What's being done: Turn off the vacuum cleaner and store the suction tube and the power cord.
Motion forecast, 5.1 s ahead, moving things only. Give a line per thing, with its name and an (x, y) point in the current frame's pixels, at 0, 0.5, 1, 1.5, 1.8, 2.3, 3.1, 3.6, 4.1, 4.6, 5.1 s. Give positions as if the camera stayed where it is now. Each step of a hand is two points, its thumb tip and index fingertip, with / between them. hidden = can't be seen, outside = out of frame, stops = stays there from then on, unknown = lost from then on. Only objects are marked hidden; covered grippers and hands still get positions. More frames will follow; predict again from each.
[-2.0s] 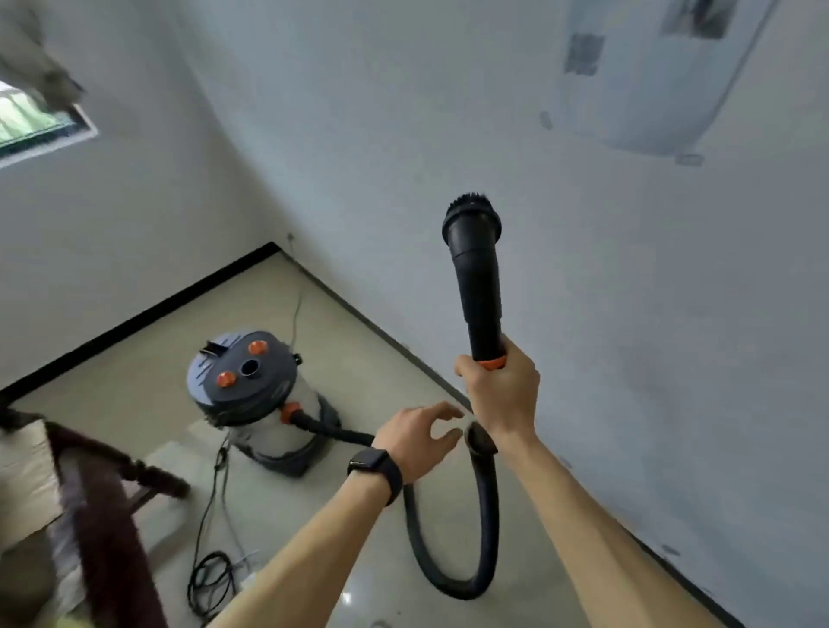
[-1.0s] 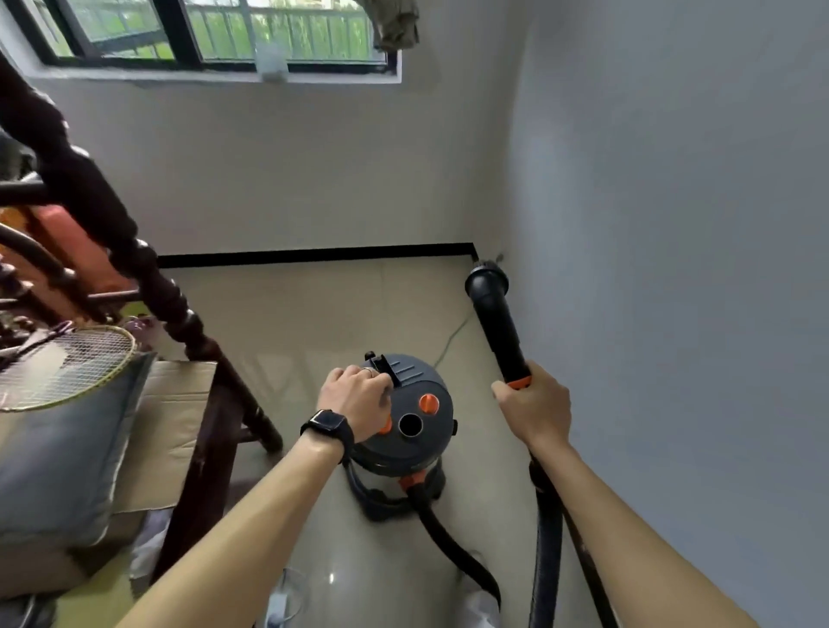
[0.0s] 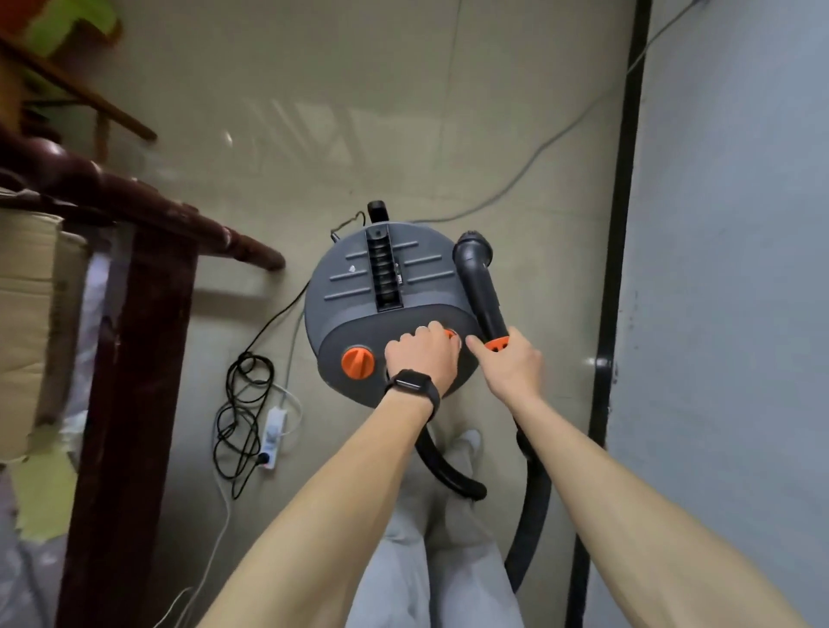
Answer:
black suction hose with nozzle: (528, 537) (525, 529) (541, 534) (543, 528) (600, 584) outside outside outside hidden hidden outside
left hand: (453, 333)/(435, 338) (442, 342)/(439, 358) (370, 348)/(339, 353) (356, 364)/(348, 362) (433, 352)/(457, 286) outside unknown
right hand: (470, 333)/(491, 352) (470, 334)/(493, 352) (470, 336)/(495, 347) (472, 344)/(493, 343) (510, 378)/(517, 373) outside unknown

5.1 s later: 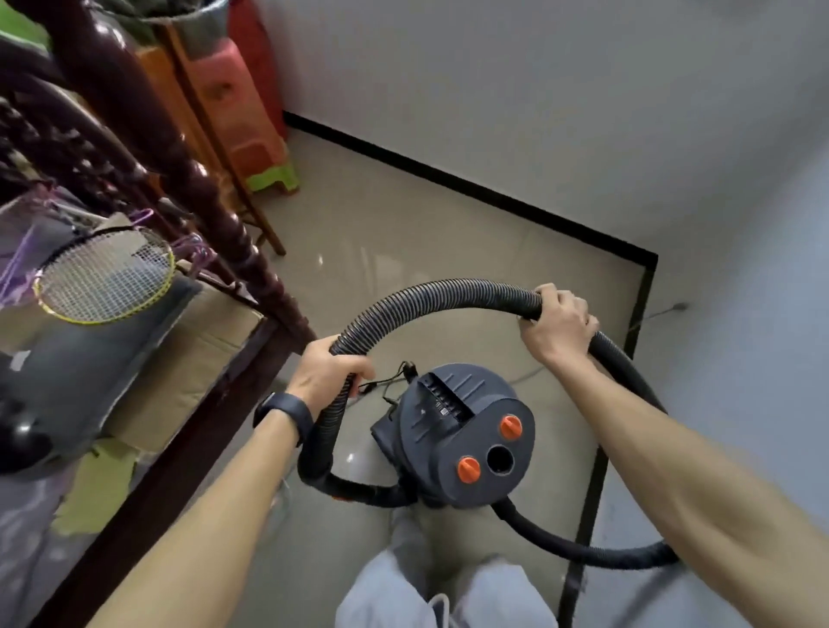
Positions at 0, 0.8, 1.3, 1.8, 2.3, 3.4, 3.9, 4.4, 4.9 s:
black suction hose with nozzle: (505, 298) (426, 356) (385, 395) (377, 399) (384, 399) (463, 373) (458, 361) (453, 352) (441, 357)
left hand: (370, 374)/(360, 368) (390, 497)/(384, 497) (377, 550)/(373, 551) (352, 533)/(347, 539) (356, 529)/(347, 540) (453, 519)/(447, 526) (475, 474)/(446, 446) (495, 462)/(475, 422) (491, 461)/(474, 424)
right hand: (526, 314)/(537, 302) (435, 363)/(438, 343) (395, 397)/(390, 373) (393, 388)/(404, 367) (396, 397)/(402, 368) (580, 535)/(595, 537) (551, 494)/(572, 464) (505, 487)/(512, 485) (525, 471)/(510, 478)

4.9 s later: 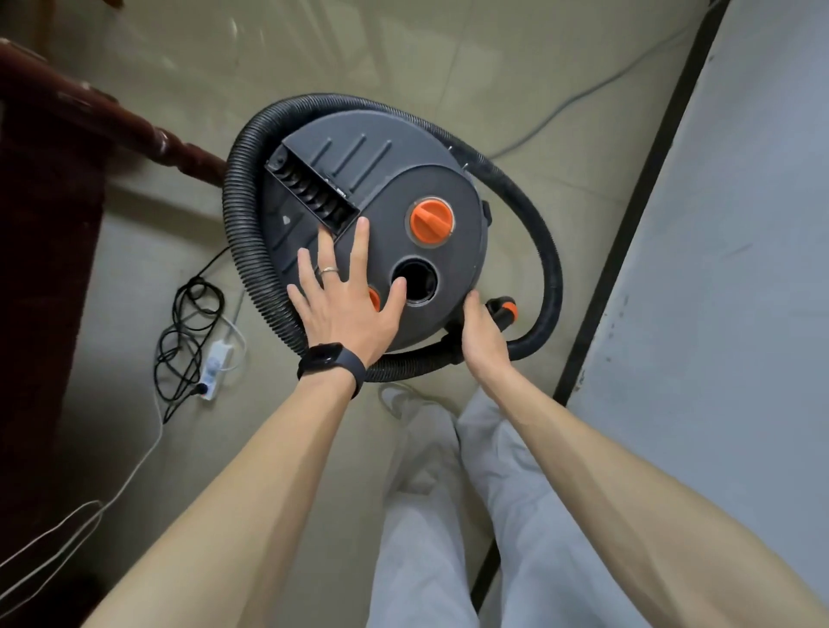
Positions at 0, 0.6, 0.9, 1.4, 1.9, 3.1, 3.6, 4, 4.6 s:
grey canister vacuum cleaner: (376, 229) (374, 225) (369, 223) (359, 225) (335, 299) stops
black suction hose with nozzle: (304, 106) (244, 146) (239, 179) (241, 185) (241, 192) (292, 299) stops
black power cord: (188, 334) (188, 334) (188, 334) (188, 334) (188, 334) (188, 334) (186, 337) (187, 329) (169, 388)
left hand: (401, 283)/(361, 225) (286, 298)/(279, 270) (280, 335)/(280, 312) (273, 324)/(270, 316) (264, 314)/(250, 304) (115, 475)/(105, 452) (187, 403)/(182, 397) (184, 388)/(182, 388) outside
right hand: (472, 287)/(461, 296) (333, 288)/(326, 222) (311, 309)/(302, 255) (306, 308)/(299, 237) (306, 309)/(297, 245) (158, 455)/(159, 425) (204, 396)/(198, 379) (224, 392)/(204, 377) (130, 420)/(140, 437)

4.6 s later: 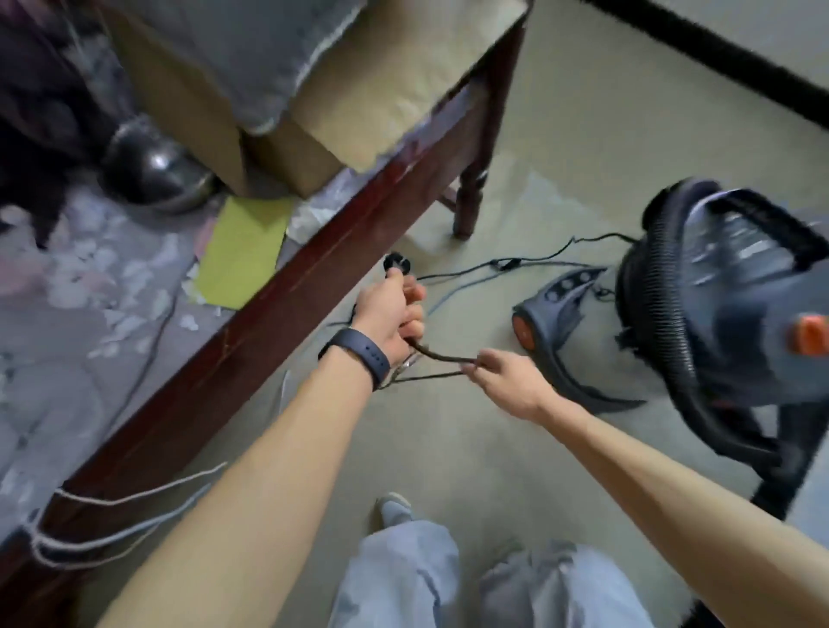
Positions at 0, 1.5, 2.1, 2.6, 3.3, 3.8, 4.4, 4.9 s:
black power cord: (440, 359) hidden hidden hidden outside outside outside outside

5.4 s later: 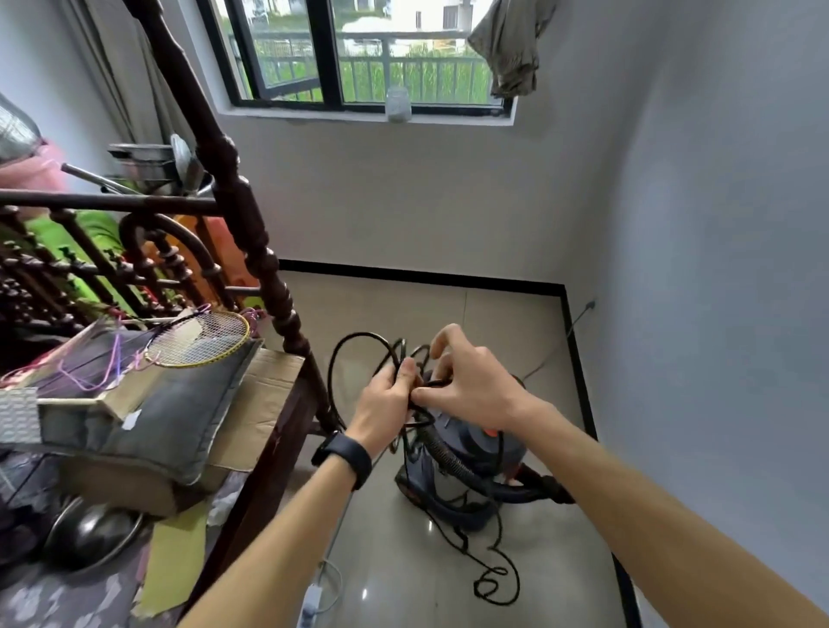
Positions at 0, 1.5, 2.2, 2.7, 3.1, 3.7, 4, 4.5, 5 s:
black power cord: (395, 363) (412, 425) (324, 438) (380, 445) (361, 343) (333, 363) (411, 406) (489, 368) (478, 391)
left hand: (412, 361)/(421, 384) (427, 399)/(426, 421) (323, 356)/(318, 369) (409, 387)/(405, 418) (325, 262)/(302, 299) (374, 350)/(372, 362) (425, 375)/(421, 392) (511, 343)/(498, 353) (470, 373)/(453, 374)
right hand: (409, 394)/(431, 362) (435, 400)/(464, 389) (472, 431)/(468, 455) (396, 417)/(418, 387) (395, 447)/(411, 473) (364, 435)/(377, 445) (436, 393)/(432, 387) (505, 360)/(507, 362) (486, 378)/(486, 378)

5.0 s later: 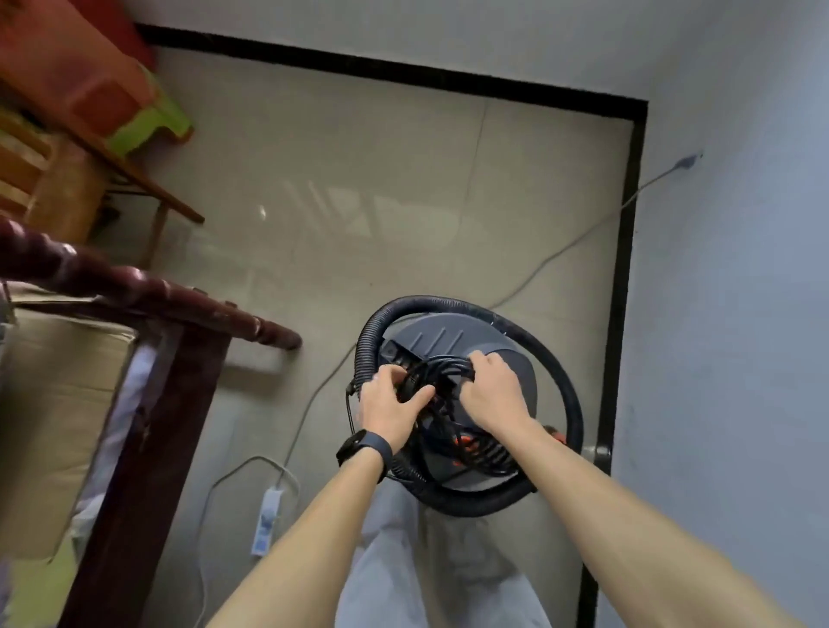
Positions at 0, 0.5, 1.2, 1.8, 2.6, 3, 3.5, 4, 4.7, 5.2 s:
grey canister vacuum cleaner: (456, 388) (456, 388) (466, 389) (477, 300) (369, 186) (357, 178) (341, 169) (244, 124) (160, 73) (133, 69)
black suction hose with nozzle: (389, 315) (389, 315) (388, 314) (384, 222) (289, 114) (268, 112) (245, 112) (137, 73) (49, 34) (21, 29)
black power cord: (447, 412) (419, 417) (421, 407) (430, 287) (319, 155) (308, 140) (291, 127) (183, 78) (88, 27) (59, 17)
left hand: (434, 386)/(407, 375) (395, 393)/(348, 370) (392, 386)/(353, 363) (388, 262)/(350, 252) (310, 167)/(252, 139) (299, 144)/(264, 122) (289, 118)/(245, 115) (174, 70)/(135, 74) (77, 14)/(46, 30) (54, 14)/(30, 23)
right hand: (466, 381)/(468, 372) (394, 395)/(432, 373) (416, 385)/(427, 361) (413, 266)/(431, 244) (313, 143)/(324, 128) (311, 140)/(320, 114) (306, 136)/(318, 122) (190, 76)/(207, 72) (93, 19)/(112, 18) (71, 4)/(74, 3)

